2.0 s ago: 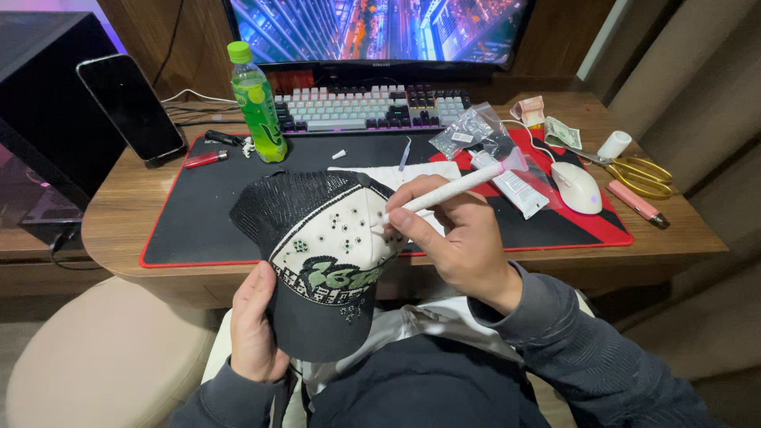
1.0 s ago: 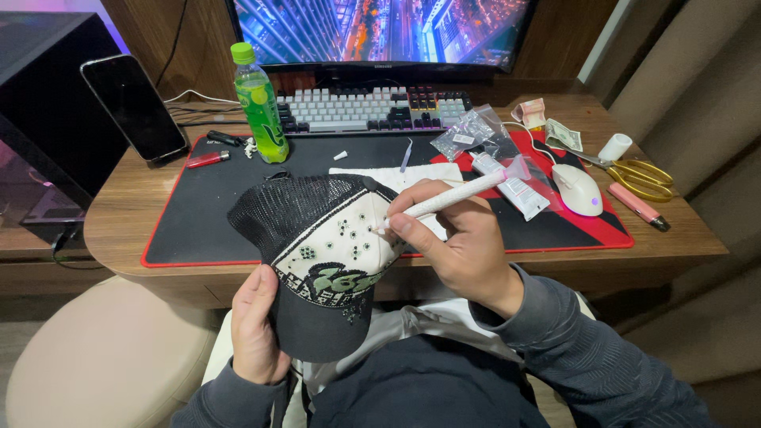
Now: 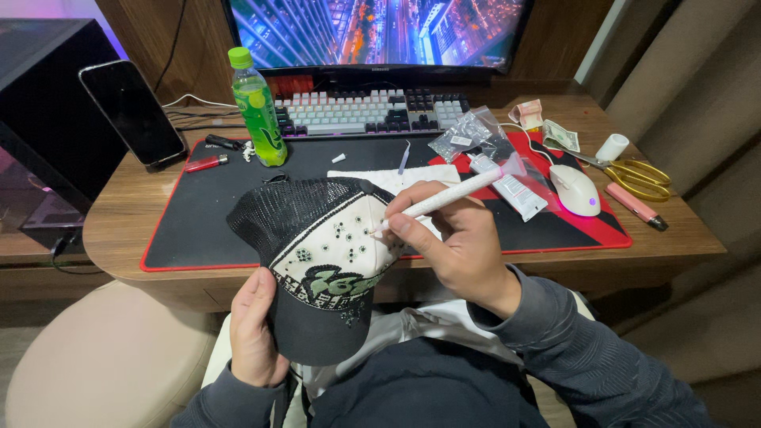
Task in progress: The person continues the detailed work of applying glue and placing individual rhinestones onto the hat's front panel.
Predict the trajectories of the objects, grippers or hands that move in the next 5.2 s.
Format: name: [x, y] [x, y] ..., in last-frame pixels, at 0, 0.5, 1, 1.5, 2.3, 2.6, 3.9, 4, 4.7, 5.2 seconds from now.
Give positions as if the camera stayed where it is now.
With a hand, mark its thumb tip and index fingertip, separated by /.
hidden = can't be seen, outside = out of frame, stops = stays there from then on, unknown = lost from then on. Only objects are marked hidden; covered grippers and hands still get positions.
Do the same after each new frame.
black and white trucker cap with green lettering: [321, 262] [321, 262] [322, 262] [323, 262] [318, 267] [318, 267] [315, 254] [310, 252] [306, 248] [307, 246]
white rhinestone picker pen with pink end: [447, 197] [447, 197] [446, 197] [459, 183] [457, 212] [459, 213] [491, 125] [476, 134] [460, 138] [390, 268]
left hand: [267, 273]/[293, 256] [268, 274]/[293, 254] [268, 274]/[293, 254] [268, 273]/[294, 253] [267, 277]/[293, 258] [268, 277]/[293, 257] [260, 265]/[286, 249] [255, 262]/[281, 246] [253, 262]/[278, 243] [290, 267]/[290, 249]
right hand: [396, 218]/[392, 216] [394, 220]/[390, 216] [393, 220]/[389, 218] [403, 209]/[399, 212] [394, 233]/[393, 229] [397, 236]/[394, 229] [446, 140]/[445, 144] [441, 151]/[440, 156] [448, 140]/[436, 152] [347, 291]/[340, 278]

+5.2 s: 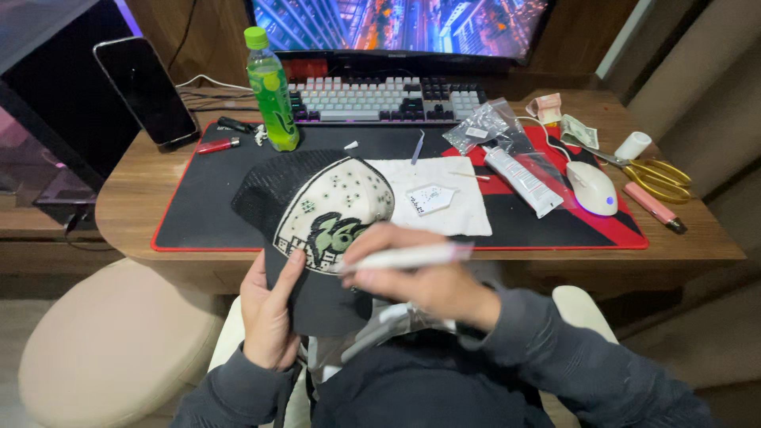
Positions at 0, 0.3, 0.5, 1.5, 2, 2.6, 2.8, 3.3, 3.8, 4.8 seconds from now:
white rhinestone picker pen with pink end: [402, 258] [358, 320] [356, 326] [461, 153] [464, 149] [461, 150] [461, 150] [459, 149] [460, 150] [492, 120]
left hand: [299, 253]/[299, 235] [306, 259]/[303, 244] [306, 259]/[304, 239] [280, 252]/[296, 234] stops
right hand: [357, 279]/[350, 266] [330, 320]/[305, 313] [331, 313]/[304, 322] [443, 165]/[442, 170] [444, 167]/[445, 175] [442, 170]/[443, 176] [440, 172]/[443, 179] [441, 173]/[441, 178] [442, 172]/[442, 178] [477, 125]/[475, 136]

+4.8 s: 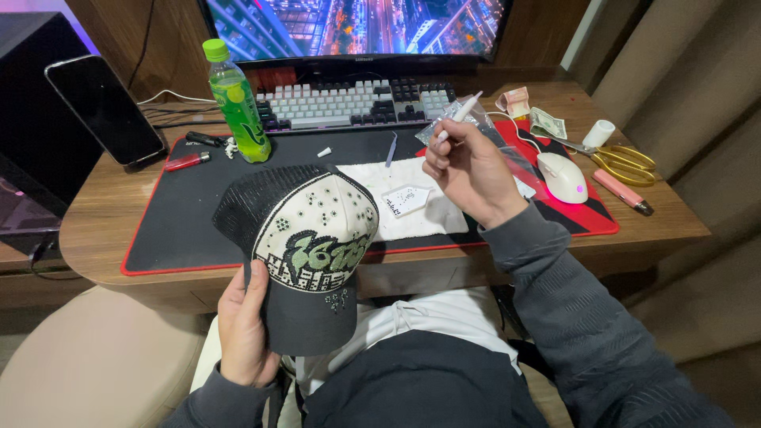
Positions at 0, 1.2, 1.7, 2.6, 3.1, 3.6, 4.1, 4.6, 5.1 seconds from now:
black and white trucker cap with green lettering: [302, 250] [323, 264] [322, 264] [323, 264] [309, 255] stops
white rhinestone picker pen with pink end: [458, 118] [442, 172] [438, 173] [454, 155] [449, 135] [435, 146] [430, 153] stops
left hand: [258, 265]/[275, 246] [276, 278]/[293, 252] [276, 277]/[293, 253] [275, 277]/[292, 252] [259, 269]/[280, 247] stops
right hand: [443, 123]/[442, 134] [386, 205]/[382, 208] [382, 206]/[378, 212] [399, 187]/[395, 193] [423, 156]/[420, 156] [415, 173]/[415, 175] [409, 177]/[409, 180] stops

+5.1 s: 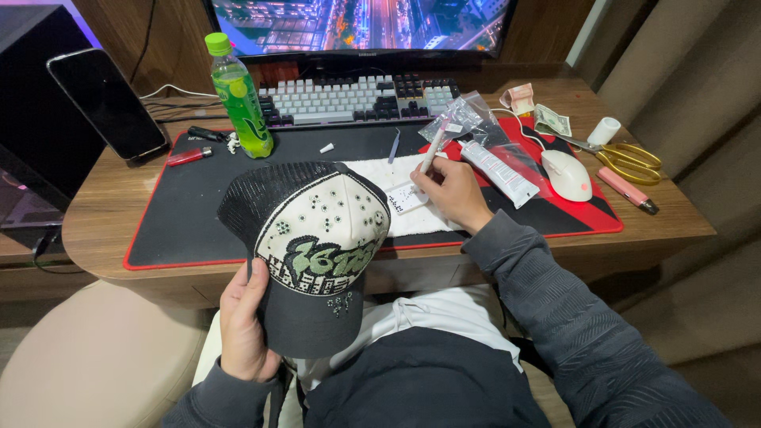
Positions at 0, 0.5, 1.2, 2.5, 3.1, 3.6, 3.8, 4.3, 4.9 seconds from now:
white rhinestone picker pen with pink end: [433, 147] [440, 144] [436, 169] [428, 175] [439, 170] [447, 130] [439, 145] [433, 151] [428, 157]
right hand: [414, 173]/[417, 179] [419, 168]/[419, 171] [384, 201]/[381, 207] [379, 200]/[377, 205] [385, 197]/[382, 198] [419, 152]/[420, 154] [418, 168]/[418, 171] [412, 175]/[413, 177] [409, 180]/[410, 183]

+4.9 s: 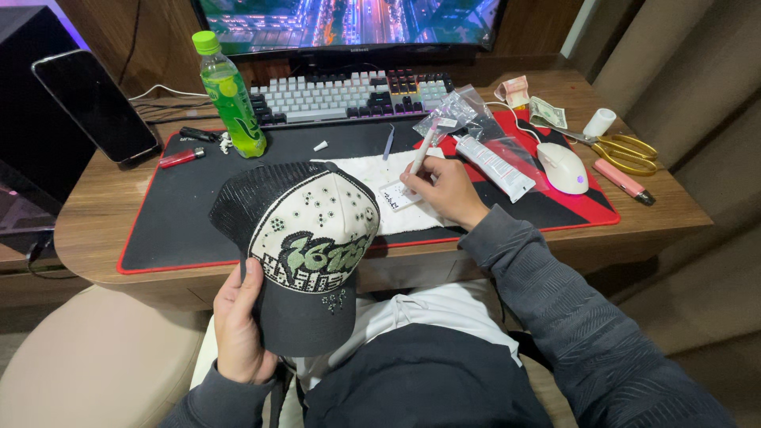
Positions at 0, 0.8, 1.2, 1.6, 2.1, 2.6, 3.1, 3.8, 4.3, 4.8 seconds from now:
black and white trucker cap with green lettering: [300, 248] [300, 249] [299, 249] [300, 248] [300, 248] [306, 253] [319, 260] stops
white rhinestone picker pen with pink end: [422, 152] [431, 146] [420, 150] [411, 158] [410, 159] [434, 127] [435, 146] [425, 171] stops
left hand: [253, 262]/[273, 243] [255, 264]/[271, 243] [252, 263]/[270, 243] [253, 263]/[272, 243] [253, 262]/[270, 242] [260, 262]/[280, 244] [272, 268]/[291, 246] stops
right hand: [403, 176]/[405, 179] [410, 165]/[413, 167] [400, 173]/[405, 178] [393, 181]/[408, 190] [393, 182]/[400, 189] [406, 148]/[402, 154] [386, 181]/[383, 187] [375, 205]/[374, 209] stops

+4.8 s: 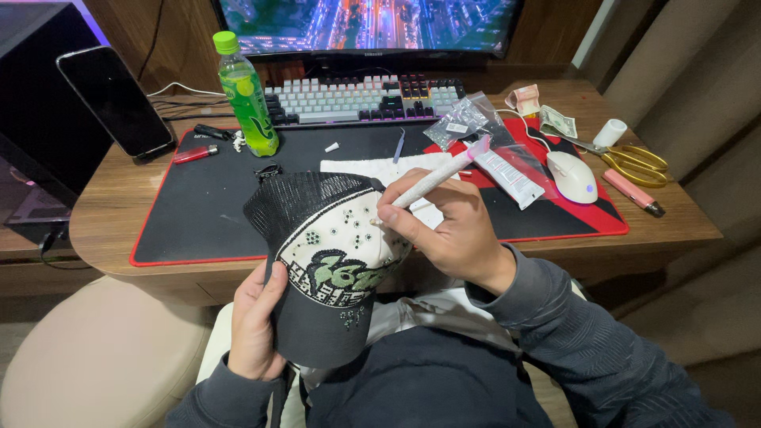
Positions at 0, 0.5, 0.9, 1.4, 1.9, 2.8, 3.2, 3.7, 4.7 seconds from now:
black and white trucker cap with green lettering: [327, 262] [330, 262] [332, 262] [327, 257] [315, 217] [336, 183] [312, 181] [310, 188] [302, 188]
white rhinestone picker pen with pink end: [435, 178] [453, 166] [493, 150] [426, 186] [421, 185] [425, 178] [457, 166] [489, 159] [480, 151]
left hand: [281, 268]/[302, 247] [281, 267]/[302, 246] [276, 271]/[300, 250] [263, 273]/[295, 249] [285, 253]/[289, 227] [300, 215]/[318, 194] [302, 227]/[308, 204] [289, 225]/[299, 202] [281, 223]/[290, 198]
right hand: [384, 208]/[384, 212] [395, 198]/[393, 204] [440, 145]/[426, 133] [394, 182]/[379, 153] [391, 178]/[382, 159] [398, 179]/[395, 154] [429, 147]/[429, 121] [502, 194]/[471, 163] [441, 196]/[439, 175]

